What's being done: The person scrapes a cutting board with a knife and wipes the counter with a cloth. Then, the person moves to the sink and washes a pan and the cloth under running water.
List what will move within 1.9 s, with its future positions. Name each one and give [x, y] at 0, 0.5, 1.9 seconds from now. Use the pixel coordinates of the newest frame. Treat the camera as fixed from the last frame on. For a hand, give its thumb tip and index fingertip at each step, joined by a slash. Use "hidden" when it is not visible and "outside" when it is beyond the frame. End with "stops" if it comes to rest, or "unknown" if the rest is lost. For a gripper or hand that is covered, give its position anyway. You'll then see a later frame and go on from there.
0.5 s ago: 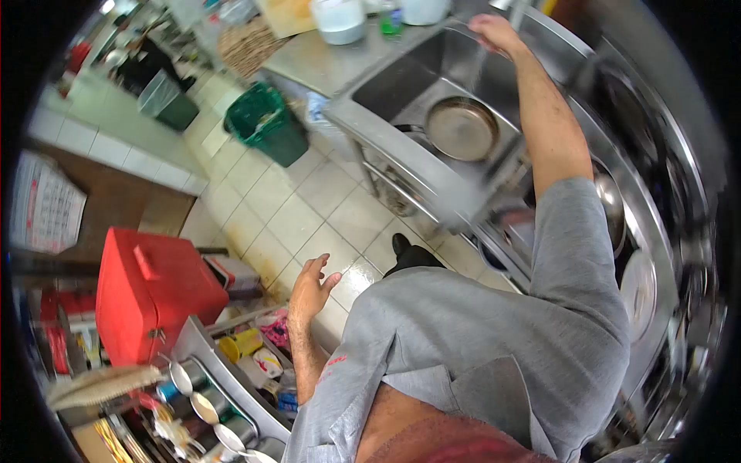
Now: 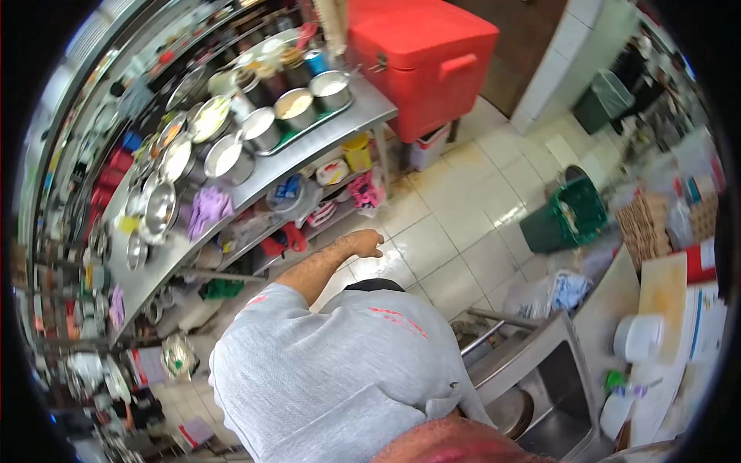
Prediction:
left hand: [379, 258]/[380, 244] [287, 169]/[287, 161] [156, 158]/[156, 159]
right hand: [541, 387]/[544, 389] [522, 346]/[527, 348] [378, 332]/[377, 333]

